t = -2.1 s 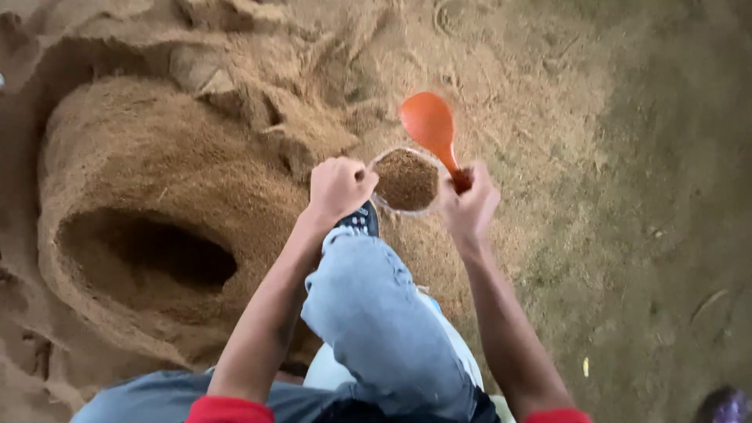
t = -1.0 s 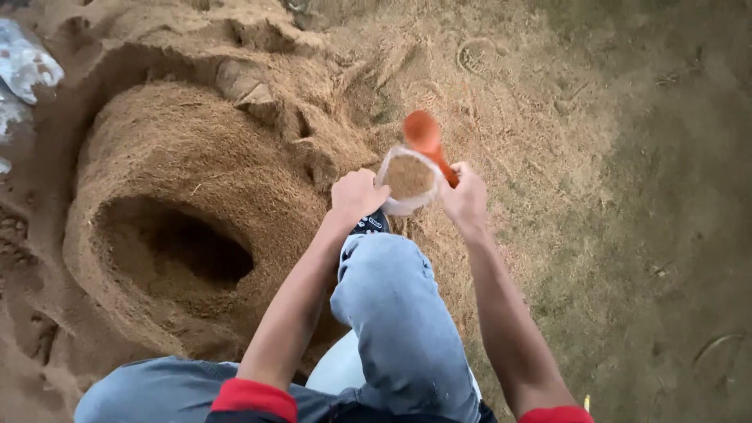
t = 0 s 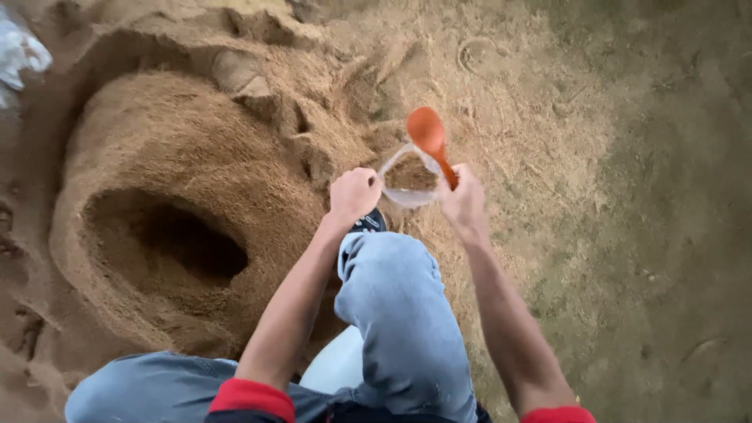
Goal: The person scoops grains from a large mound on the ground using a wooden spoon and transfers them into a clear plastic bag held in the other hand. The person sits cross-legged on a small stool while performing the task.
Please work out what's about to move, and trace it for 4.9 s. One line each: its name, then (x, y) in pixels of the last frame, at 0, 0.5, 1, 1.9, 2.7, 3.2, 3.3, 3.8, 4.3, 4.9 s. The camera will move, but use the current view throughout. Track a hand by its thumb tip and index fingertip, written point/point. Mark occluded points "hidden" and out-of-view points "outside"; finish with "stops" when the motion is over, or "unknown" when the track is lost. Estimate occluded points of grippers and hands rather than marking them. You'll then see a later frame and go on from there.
orange spoon: (434, 143) (432, 143) (445, 139) (397, 113) (55, 263) (67, 268) (74, 254) (308, 209) (239, 209) (145, 219)
clear plastic bag of grains: (410, 176) (406, 180) (411, 176) (379, 171) (117, 313) (131, 309) (134, 309) (117, 315) (134, 303) (134, 305)
left hand: (380, 182)/(377, 191) (376, 183)/(372, 187) (380, 175)/(377, 189) (339, 189)/(344, 196) (98, 342)/(120, 356) (123, 335)/(148, 346) (133, 337)/(151, 348) (107, 358)/(120, 343) (119, 341)/(95, 301) (122, 340)/(95, 305)
right hand: (437, 182)/(442, 180) (435, 181)/(445, 178) (448, 178)/(456, 176) (419, 148)/(435, 154) (124, 264)/(137, 270) (118, 276)/(137, 271) (107, 276)/(134, 259) (317, 221)/(324, 222) (255, 216)/(270, 224) (165, 234)/(185, 220)

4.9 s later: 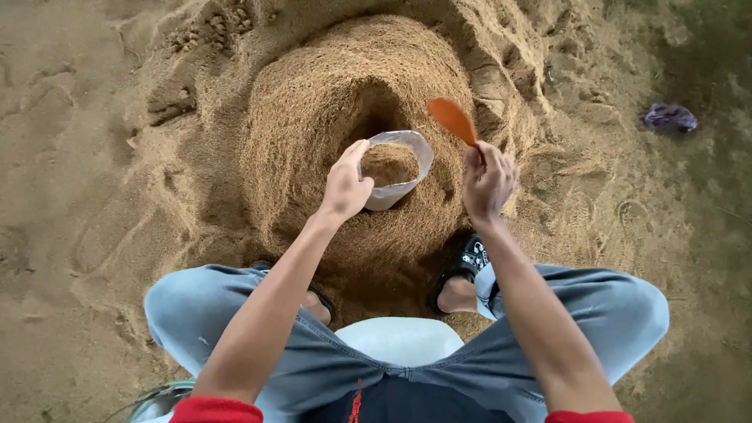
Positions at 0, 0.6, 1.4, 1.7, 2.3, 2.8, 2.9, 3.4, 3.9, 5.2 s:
orange spoon: (459, 126) (439, 183) (465, 138) (438, 184) (444, 121) (446, 193) (435, 195) (439, 128) (464, 148) (458, 164)
right hand: (470, 147)/(471, 148) (444, 195)/(442, 206) (469, 157)/(471, 165) (440, 194)/(442, 197) (456, 138)/(457, 136) (455, 209)/(454, 209) (439, 208)/(440, 209) (455, 138)/(449, 151) (471, 168)/(465, 169) (463, 185)/(463, 182)

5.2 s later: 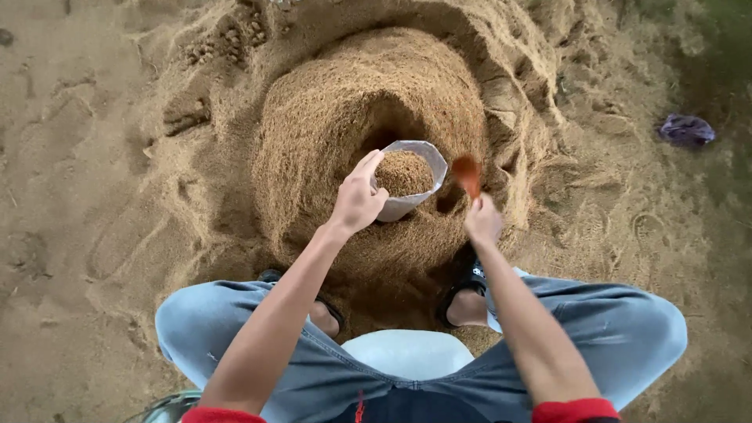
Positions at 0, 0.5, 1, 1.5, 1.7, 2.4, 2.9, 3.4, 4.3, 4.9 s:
orange spoon: (469, 180) (451, 174) (445, 145) (439, 216) (445, 191) (476, 158) (440, 197) (452, 138) (447, 167) (456, 130)
left hand: (381, 195)/(383, 157) (382, 196)/(383, 161) (384, 193)/(382, 160) (398, 188)/(383, 180) (412, 199)/(406, 184) (386, 180)/(369, 181) (391, 179)/(370, 191) (391, 183)/(372, 190) stops
right hand: (474, 201)/(474, 198) (453, 190)/(452, 191) (462, 161)/(470, 158) (440, 227)/(440, 226) (445, 203)/(443, 205) (472, 186)/(472, 188) (442, 207)/(440, 209) (468, 156)/(474, 150) (451, 182)/(450, 185) (477, 156)/(476, 150)

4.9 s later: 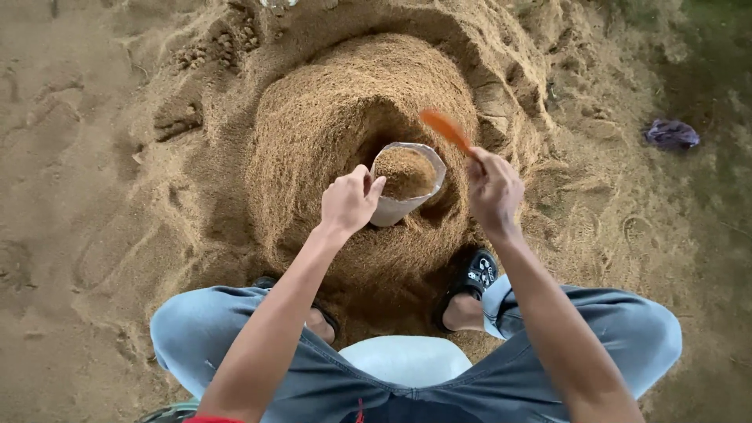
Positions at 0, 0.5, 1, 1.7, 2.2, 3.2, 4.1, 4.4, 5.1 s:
orange spoon: (450, 133) (432, 219) (451, 142) (446, 141) (745, 163) (626, 358) (612, 348) (620, 348) (598, 343)
clear plastic bag of grains: (405, 181) (406, 177) (407, 179) (419, 182) (652, 204) (592, 353) (583, 353) (581, 354) (573, 340)
left hand: (384, 181)/(370, 189) (385, 180)/(371, 188) (389, 181)/(372, 189) (395, 163)/(387, 174) (639, 155)/(614, 176) (577, 330)/(559, 327) (568, 335)/(548, 334) (568, 334)/(545, 328) (559, 326)/(543, 320)
right hand: (471, 159)/(470, 153) (432, 226)/(435, 230) (455, 162)/(460, 156) (452, 177)/(456, 179) (716, 213)/(714, 228) (615, 380)/(610, 386) (603, 369)/(599, 380) (613, 372)/(597, 380) (586, 360)/(574, 371)

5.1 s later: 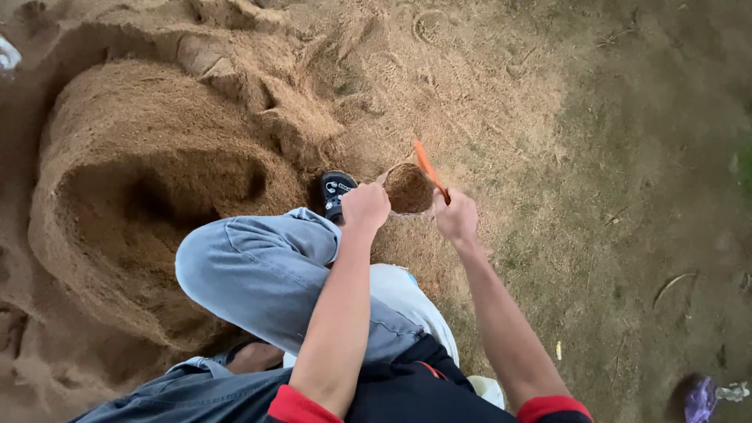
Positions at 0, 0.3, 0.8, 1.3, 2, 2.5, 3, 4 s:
orange spoon: (429, 170) (445, 171) (454, 171) (425, 192) (412, 199) (425, 198) (427, 179) (511, 171)
clear plastic bag of grains: (408, 189) (413, 189) (423, 196) (411, 199) (409, 199) (413, 199) (410, 199) (496, 186)
left hand: (381, 193)/(376, 196) (391, 194)/(379, 201) (391, 187)/(382, 194) (384, 185)/(376, 193) (381, 186)/(377, 192) (386, 184)/(380, 192) (388, 187)/(378, 196) (484, 181)/(472, 186)
right hand: (429, 194)/(435, 207) (439, 191)/(444, 200) (451, 196)/(453, 207) (439, 200)/(444, 213) (425, 207)/(442, 223) (441, 207)/(448, 219) (422, 207)/(439, 212) (524, 198)/(526, 206)

